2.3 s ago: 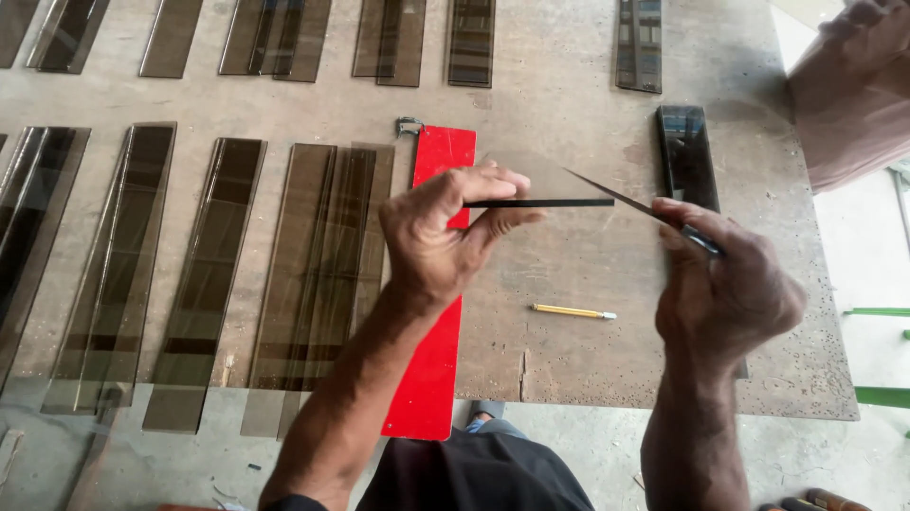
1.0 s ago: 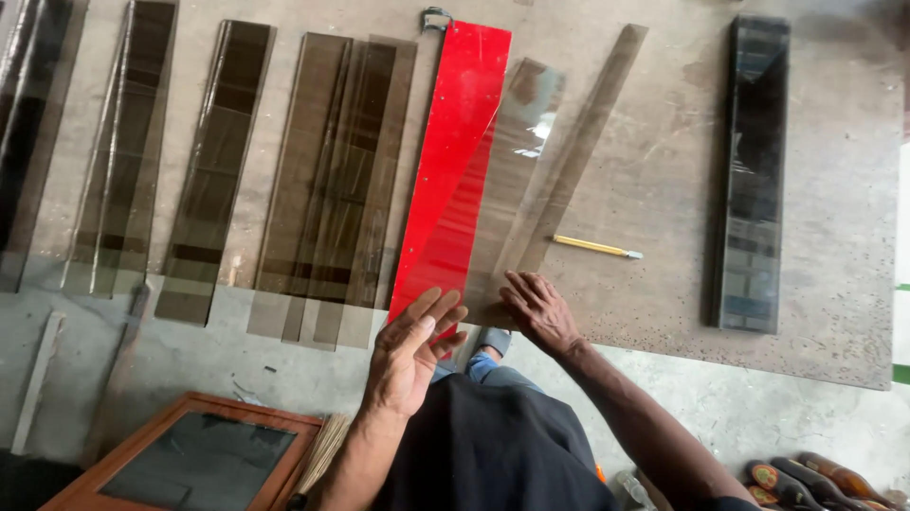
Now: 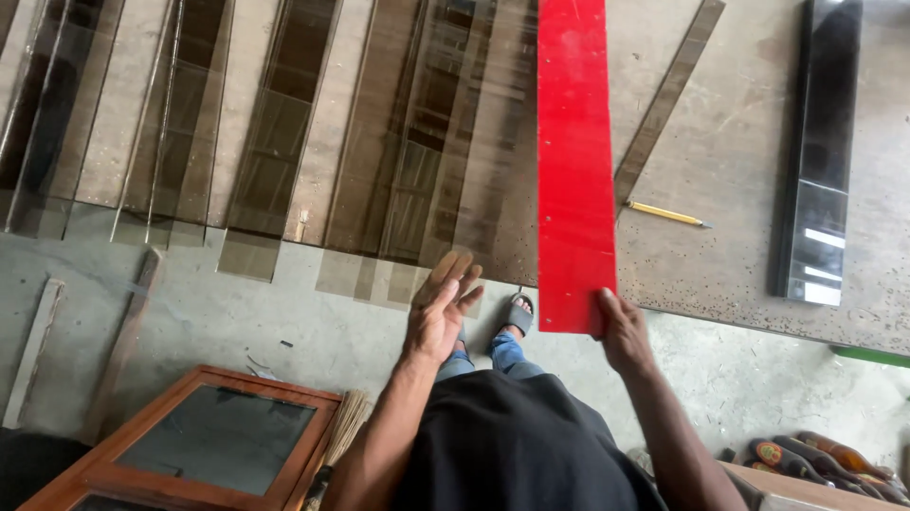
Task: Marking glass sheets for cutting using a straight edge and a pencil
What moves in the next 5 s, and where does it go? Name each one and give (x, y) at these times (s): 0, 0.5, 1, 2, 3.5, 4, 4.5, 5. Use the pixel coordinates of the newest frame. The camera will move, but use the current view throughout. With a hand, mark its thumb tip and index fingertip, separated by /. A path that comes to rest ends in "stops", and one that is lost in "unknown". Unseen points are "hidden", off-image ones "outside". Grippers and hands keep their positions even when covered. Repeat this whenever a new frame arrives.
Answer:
wide tinted glass strip: (491, 135) (494, 156) stops
narrow tinted glass strip: (657, 121) (657, 121) (657, 121) (672, 149) (579, 101) (653, 139) (659, 127) (638, 161)
red straight edge: (574, 149) (624, 175) (601, 150) (622, 164) stops
yellow pencil-style glass cutter: (668, 214) (668, 214) (668, 214) (671, 214) (608, 237) (639, 267) (668, 247) (658, 217)
left hand: (456, 283)/(454, 253) (470, 280)/(482, 290) (484, 321)/(486, 333) (619, 256)/(608, 222) (538, 212)/(526, 218) (577, 246)/(561, 249) (570, 270)/(550, 276) (536, 319)/(520, 329)
right hand: (600, 289)/(592, 307) (629, 324)/(619, 343) (564, 268)/(551, 286) (678, 233)/(682, 215) (589, 250)/(582, 253) (618, 270)/(607, 276) (662, 254)/(661, 254) (648, 227)/(652, 232)

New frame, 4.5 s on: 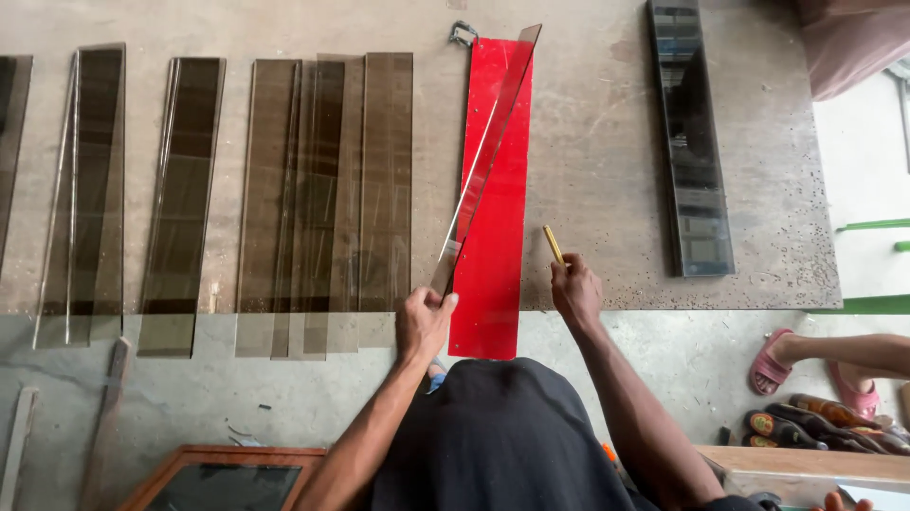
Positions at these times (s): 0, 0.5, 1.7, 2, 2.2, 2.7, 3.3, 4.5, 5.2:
narrow tinted glass strip: (486, 159) (464, 196) (456, 198) (432, 201) (426, 226) (388, 253) (411, 333) (542, 303) (552, 278)
yellow pencil-style glass cutter: (557, 255) (545, 229) (537, 234) stops
left hand: (456, 299)/(442, 308) (424, 354)/(413, 366) (427, 348)/(415, 357) (410, 347)/(398, 354) (390, 356)/(376, 361) (347, 382)/(332, 388) (298, 406)/(290, 409) (482, 403)/(477, 378) (506, 397)/(499, 377)
right hand: (555, 263)/(558, 262) (540, 239)/(547, 243) unknown

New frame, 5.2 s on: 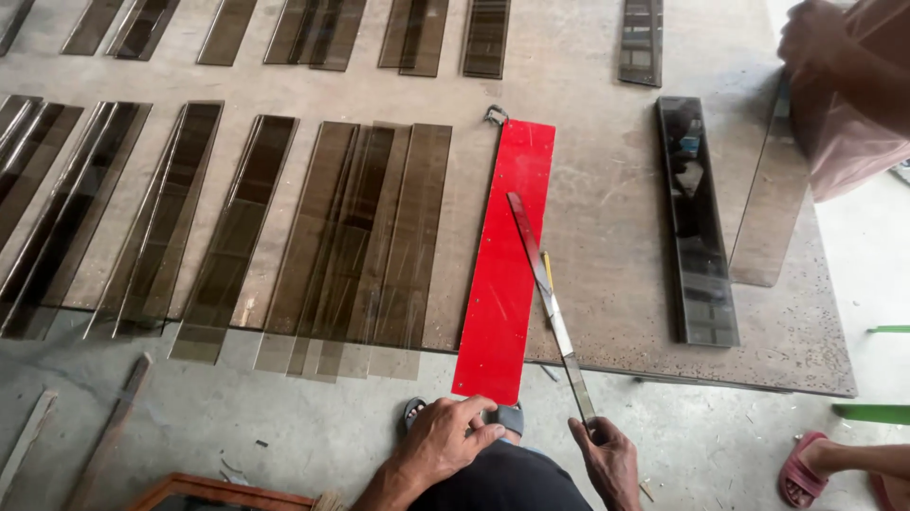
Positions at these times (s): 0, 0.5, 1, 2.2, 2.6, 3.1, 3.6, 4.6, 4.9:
narrow tinted glass strip: (555, 319) (490, 347) (492, 388) (470, 261) (441, 278) (457, 201) (550, 241) (580, 280) (580, 280)
left hand: (501, 427)/(497, 408) (508, 387)/(504, 370) (484, 418)/(463, 377) (428, 375)/(417, 392) (415, 385)/(404, 404) (439, 308)/(450, 320) (538, 339)/(544, 335) (490, 380)/(483, 354) (488, 380)/(482, 354)
right hand: (572, 418)/(581, 443) (565, 424)/(580, 421) (554, 425)/(569, 412) (473, 408)/(475, 399) (544, 463)/(534, 450) (476, 322)/(471, 319) (554, 343)/(558, 356) (568, 382)/(596, 381) (574, 384)/(593, 382)

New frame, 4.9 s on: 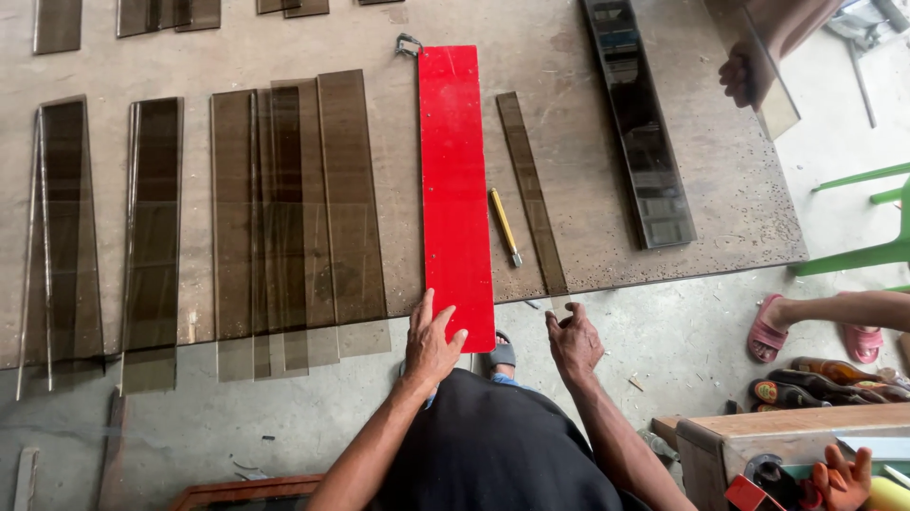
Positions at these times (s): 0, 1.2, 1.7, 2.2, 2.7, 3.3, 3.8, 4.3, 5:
left hand: (463, 332)/(452, 308) (458, 349)/(445, 319) (459, 347)/(447, 318) (472, 352)/(465, 308) stops
right hand: (549, 315)/(566, 308) (545, 316)/(566, 308) (546, 316)/(564, 307) (545, 316)/(563, 307) (546, 316)/(563, 307) (546, 316)/(562, 307) (546, 316)/(564, 308) (540, 319)/(576, 298) (636, 125)/(729, 92)

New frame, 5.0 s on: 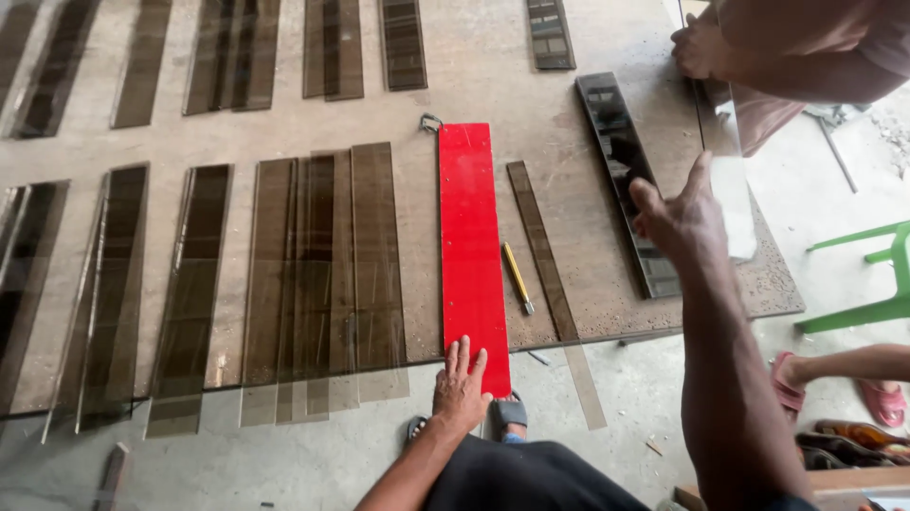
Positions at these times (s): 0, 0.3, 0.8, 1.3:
left hand: (488, 396)/(481, 350) (489, 398)/(481, 350) (499, 393)/(488, 358) (541, 409)/(537, 387)
right hand: (634, 185)/(709, 159) (607, 225)/(667, 196) (565, 340)/(600, 324) (554, 352)/(594, 353)

